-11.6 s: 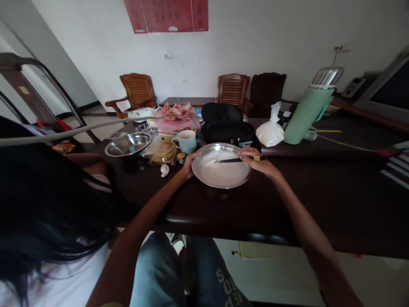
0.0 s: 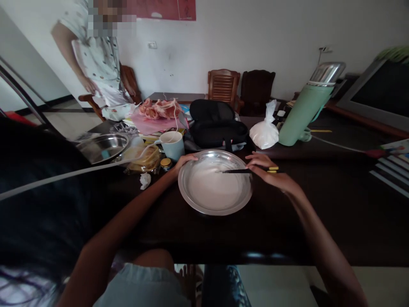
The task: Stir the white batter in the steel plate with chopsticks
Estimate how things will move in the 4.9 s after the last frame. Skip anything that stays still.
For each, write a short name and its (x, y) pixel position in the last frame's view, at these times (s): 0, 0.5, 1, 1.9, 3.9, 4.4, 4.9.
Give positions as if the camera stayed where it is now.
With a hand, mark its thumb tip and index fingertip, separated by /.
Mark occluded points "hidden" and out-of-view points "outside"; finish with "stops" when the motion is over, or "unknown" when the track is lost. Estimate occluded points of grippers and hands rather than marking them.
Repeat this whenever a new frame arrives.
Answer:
pair of black chopsticks with gold bands: (251, 171) (256, 175) (252, 183) (241, 185) (249, 182) (245, 181) (243, 176)
right hand: (247, 168)/(244, 173) (250, 171)/(247, 175) (248, 179)/(245, 183) (243, 183)/(239, 185) (245, 174)/(242, 180) (244, 174)/(241, 179) (244, 169)/(241, 174)

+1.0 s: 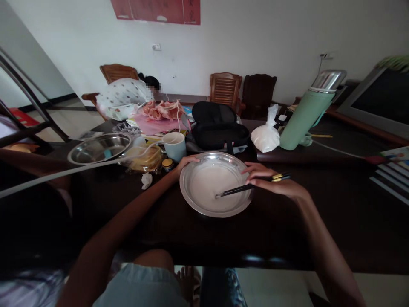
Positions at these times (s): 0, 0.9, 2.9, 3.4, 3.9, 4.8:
pair of black chopsticks with gold bands: (253, 186) (243, 188) (250, 184) (246, 184) (245, 179) (248, 171)
right hand: (250, 182)/(246, 186) (245, 185)/(241, 188) (247, 176)/(243, 182) (246, 177)/(243, 182) (246, 171)/(242, 177) (252, 164)/(248, 171)

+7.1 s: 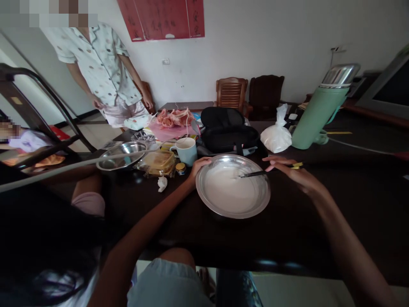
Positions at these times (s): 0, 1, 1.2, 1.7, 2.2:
pair of black chopsticks with gold bands: (270, 171) (262, 181) (265, 173) (261, 175) (260, 173)
right hand: (268, 163)/(265, 171) (256, 174)/(257, 179) (260, 167)/(261, 172) stops

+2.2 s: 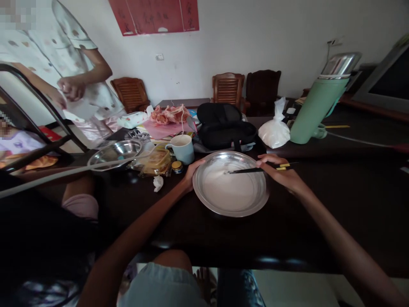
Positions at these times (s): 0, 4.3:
pair of black chopsticks with gold bands: (259, 170) (275, 172)
right hand: (257, 163)/(258, 169) (269, 170)/(277, 174)

